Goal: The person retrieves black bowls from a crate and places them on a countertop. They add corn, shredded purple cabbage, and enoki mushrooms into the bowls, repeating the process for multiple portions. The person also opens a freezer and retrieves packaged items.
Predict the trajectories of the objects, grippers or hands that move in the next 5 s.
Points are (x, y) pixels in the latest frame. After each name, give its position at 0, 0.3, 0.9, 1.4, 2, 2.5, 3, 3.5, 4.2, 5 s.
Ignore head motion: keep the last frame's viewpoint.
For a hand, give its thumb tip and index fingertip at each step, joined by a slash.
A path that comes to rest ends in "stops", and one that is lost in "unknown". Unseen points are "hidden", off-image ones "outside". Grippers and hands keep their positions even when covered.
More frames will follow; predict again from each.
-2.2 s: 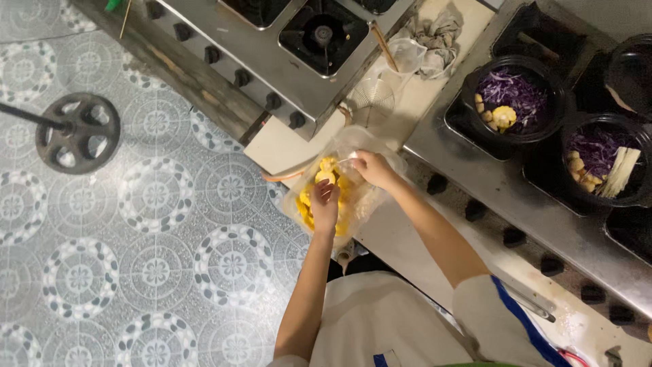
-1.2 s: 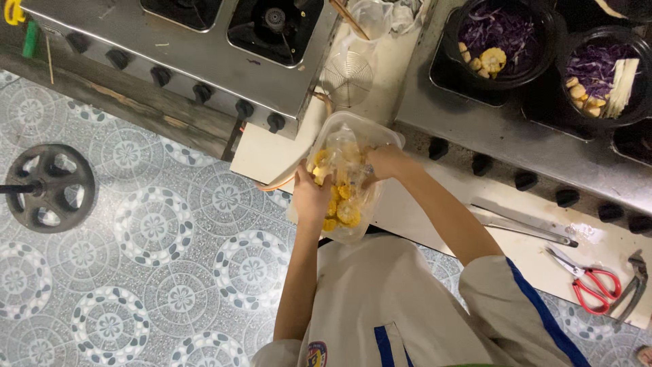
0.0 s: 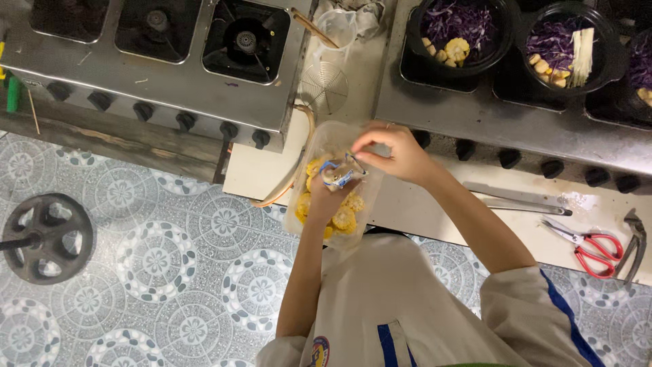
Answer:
clear enoki bag with blue trim: (339, 174) (338, 176) (346, 168) (381, 154) (410, 123) (404, 119) (404, 119) (422, 123) (477, 179) (580, 159)
bunch of enoki mushrooms: hidden hidden hidden hidden (470, 86) (432, 31) (437, 36) stops
bunch of enoki mushrooms: hidden hidden hidden hidden hidden hidden hidden hidden (516, 173) (649, 155)
left hand: (359, 182)/(351, 167) (356, 179)/(346, 167) (363, 180)/(361, 165) (392, 167)/(388, 149) (418, 131)/(415, 119) (415, 126)/(407, 115) (413, 126)/(402, 110) (430, 132)/(424, 116) (486, 185)/(485, 170) (583, 166)/(585, 153)
right hand: (356, 161)/(352, 150) (352, 178)/(350, 164) (367, 171)/(364, 162) (400, 158)/(404, 152) (483, 75)/(484, 71) (447, 32)/(449, 29) (439, 78)/(441, 74) (445, 122)/(442, 110) (502, 182)/(500, 169) (630, 156)/(630, 149)

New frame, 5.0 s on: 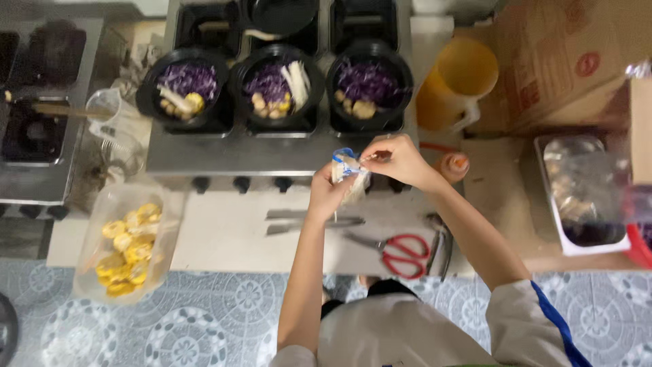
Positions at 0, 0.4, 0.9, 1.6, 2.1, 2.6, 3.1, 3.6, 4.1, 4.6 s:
clear enoki bag with blue trim: (349, 172) (356, 142) (351, 144) (344, 160) (342, 170) (290, 185) (145, 207) (137, 228) (113, 223) (113, 223)
bunch of enoki mushrooms: (367, 161) (377, 115) (388, 66) (385, 90) (388, 88) (391, 81) (391, 81) (391, 81) (391, 81) hidden
left hand: (354, 178)/(353, 166) (359, 145)/(355, 138) (350, 149)/(347, 144) (344, 164)/(341, 158) (343, 171)/(338, 165) (303, 188)/(293, 178) (174, 231)/(170, 226) (166, 250)/(169, 249) (175, 215)/(166, 213) (53, 333)/(27, 346)
right hand: (365, 164)/(363, 158) (387, 101)/(385, 98) (404, 58)/(403, 55) (393, 106)/(395, 109) (388, 101)/(389, 100) (300, 182)/(299, 164) (166, 195)/(174, 194) (180, 212)/(169, 201) (194, 187)/(198, 191) (27, 316)/(2, 323)

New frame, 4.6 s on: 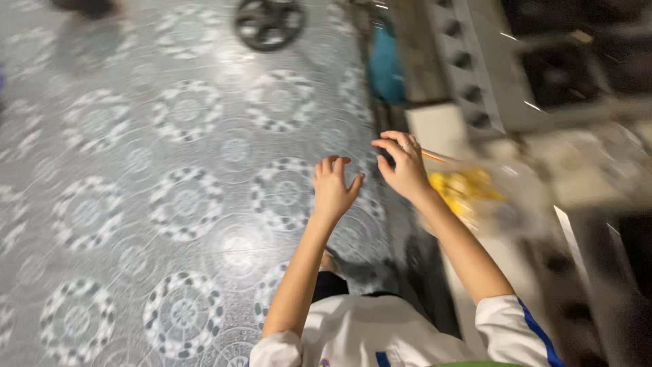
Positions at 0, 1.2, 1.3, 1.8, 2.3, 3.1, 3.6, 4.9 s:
left hand: (361, 178)/(347, 161) (26, 25)/outside (3, 12)/outside outside outside outside outside outside
right hand: (380, 160)/(375, 146) outside outside outside outside outside outside unknown

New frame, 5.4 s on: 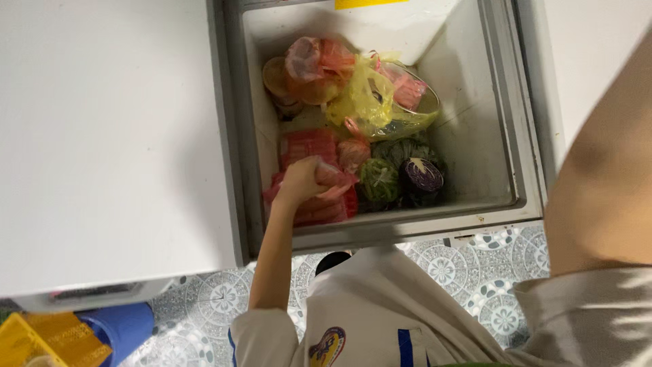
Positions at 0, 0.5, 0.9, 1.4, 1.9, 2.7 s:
white chest freezer lid: hidden (436, 102) (407, 90) hidden hidden outside
red pack of sausages: (311, 191) (340, 276) (320, 250) (318, 193) (303, 208) (294, 207)
left hand: (326, 188)/(320, 168) (338, 274)/(315, 262) (327, 249)/(302, 247) (337, 179)/(327, 160) (336, 181)/(317, 173) (416, 104)/(407, 106)

